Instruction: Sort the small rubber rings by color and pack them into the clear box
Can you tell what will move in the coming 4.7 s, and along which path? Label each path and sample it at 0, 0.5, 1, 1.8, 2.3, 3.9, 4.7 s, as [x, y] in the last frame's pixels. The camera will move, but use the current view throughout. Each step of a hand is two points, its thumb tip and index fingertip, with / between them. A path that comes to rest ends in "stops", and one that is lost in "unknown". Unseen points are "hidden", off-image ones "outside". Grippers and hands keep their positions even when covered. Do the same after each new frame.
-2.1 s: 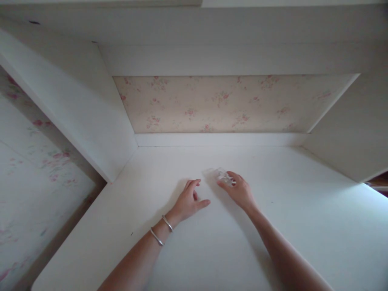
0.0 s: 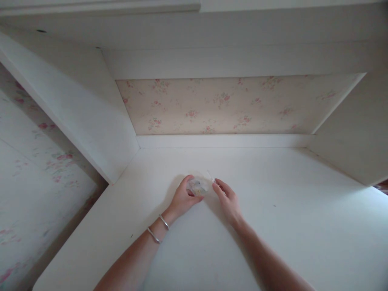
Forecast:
clear plastic box: [196, 188] [185, 174] [175, 162] [199, 189] [198, 191] [198, 190] [202, 199]
clear plastic lid: [207, 179] [206, 183] [206, 182] [202, 184] [201, 186] [202, 185] [202, 194]
bunch of colored rubber rings: [198, 189] hidden hidden [169, 165] stops
left hand: [202, 197]/[193, 177] [164, 166]/[174, 156] [178, 169]/[175, 152] [206, 200]/[195, 178] [206, 201]/[195, 179] [204, 201]/[197, 177] [200, 189]/[202, 185]
right hand: [215, 184]/[214, 180] [210, 190]/[210, 182] [210, 189]/[211, 181] [204, 197]/[207, 183] stops

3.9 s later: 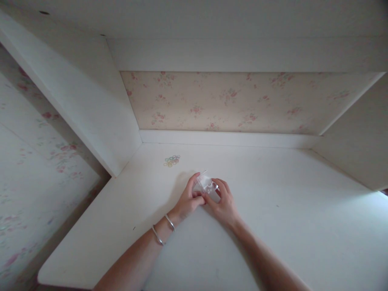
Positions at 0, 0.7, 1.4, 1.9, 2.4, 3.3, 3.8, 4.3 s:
clear plastic box: [201, 187] [205, 196] [206, 199] [205, 199] [200, 187] [208, 179] [273, 169] [292, 184]
clear plastic lid: [206, 182] [205, 192] [206, 195] [206, 196] [201, 183] [208, 176] [273, 166] [292, 182]
left hand: [207, 198]/[201, 174] [204, 186]/[206, 183] [204, 185]/[207, 183] [204, 186]/[207, 185] [198, 180]/[194, 174] [201, 183]/[199, 177] [205, 187]/[206, 185] [207, 191]/[208, 189]

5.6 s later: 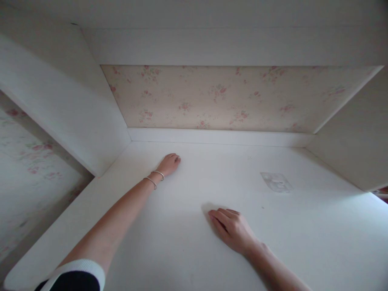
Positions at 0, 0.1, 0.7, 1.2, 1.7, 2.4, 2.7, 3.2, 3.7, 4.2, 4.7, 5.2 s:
bunch of colored rubber rings: [177, 160] [186, 165] [200, 180] [200, 180] [200, 180] [200, 180] [201, 176] [201, 173] [202, 173] stops
left hand: [180, 160]/[180, 159] [188, 165]/[190, 164] [191, 172]/[198, 171] [168, 191]/[174, 190] [171, 193]/[178, 192] [175, 191]/[180, 188] [195, 198]/[196, 182] [194, 188]/[197, 178] [191, 191]/[193, 186] [191, 186]/[192, 183] [189, 192]/[189, 194] [183, 200]/[184, 202]
right hand: [214, 219]/[208, 217] [214, 219]/[208, 217] [219, 196]/[216, 192] [187, 179]/[191, 173] [189, 178]/[187, 180] [208, 178]/[207, 177] [198, 188]/[198, 180] [200, 188]/[198, 177] [203, 187]/[201, 178] [199, 194]/[191, 187] [200, 191]/[193, 183] [204, 188]/[202, 188]

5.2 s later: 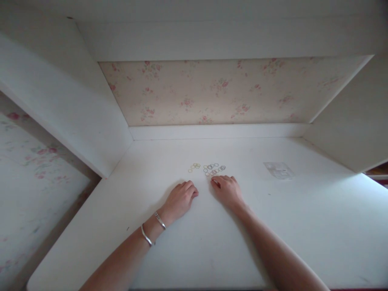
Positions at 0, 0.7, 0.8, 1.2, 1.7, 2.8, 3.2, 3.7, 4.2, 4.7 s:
pink rubber ring: hidden hidden hidden hidden [210, 173] [211, 172] [203, 178] [197, 193] hidden hidden
left hand: [196, 194]/[197, 196] [189, 184]/[190, 187] [189, 184]/[190, 187] [189, 184]/[190, 186] [188, 185]/[190, 186] [212, 175]/[212, 176] [202, 179]/[203, 182] [196, 193]/[198, 195] stops
right hand: [214, 181]/[212, 181] [212, 183]/[210, 183] [213, 183]/[210, 185] [206, 188]/[204, 190] [199, 195]/[195, 197] [224, 176]/[221, 176] [223, 177]/[220, 177] [220, 179]/[218, 178] [220, 179]/[217, 178] [216, 176]/[213, 173]

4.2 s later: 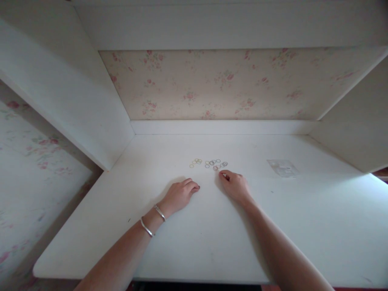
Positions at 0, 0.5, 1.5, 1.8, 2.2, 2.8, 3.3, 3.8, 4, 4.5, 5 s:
pink rubber ring: [215, 168] [215, 168] [209, 178] [196, 188] stops
pink rubber ring: hidden hidden [217, 171] [217, 171] [217, 171] [217, 171] [217, 171] [218, 170] [215, 174] [197, 185] [198, 187]
left hand: [197, 189]/[198, 190] [197, 189]/[199, 190] [192, 180]/[192, 182] [191, 180]/[192, 182] [192, 181]/[192, 182] [192, 180]/[192, 182] [205, 177]/[204, 179] [220, 174]/[219, 175] [214, 174]/[215, 177] [196, 185]/[197, 188] [197, 187]/[199, 189]
right hand: [221, 175]/[219, 174] [218, 172]/[215, 169] [211, 180]/[208, 180] [200, 190]/[198, 190] [198, 190]/[195, 191] [213, 178]/[210, 178] [234, 167]/[231, 168] [231, 168]/[228, 169] [231, 168]/[227, 169] [228, 169]/[225, 170] [225, 171]/[223, 172]

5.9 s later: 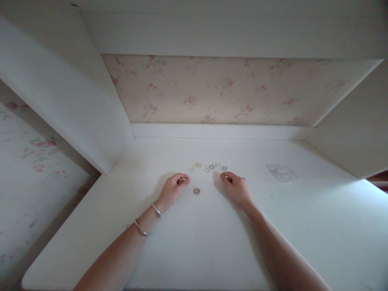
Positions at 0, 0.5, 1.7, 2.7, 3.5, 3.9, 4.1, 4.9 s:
yellow rubber ring: [192, 169] [191, 168] [205, 184] [203, 191] [205, 191] [205, 191] [205, 191] hidden
yellow rubber ring: hidden hidden [195, 165] [195, 165] [195, 165] [195, 165] [195, 165] [207, 192]
left hand: [190, 179]/[189, 181] [189, 179]/[189, 180] [187, 178]/[187, 178] [189, 179]/[189, 180] [193, 172]/[193, 173] [195, 167]/[195, 169] [195, 168]/[196, 170] [207, 192]/[208, 196]
right hand: [222, 176]/[219, 177] [191, 171]/[190, 170] [206, 184]/[204, 185] [207, 193]/[204, 194] [216, 185]/[214, 186] stops

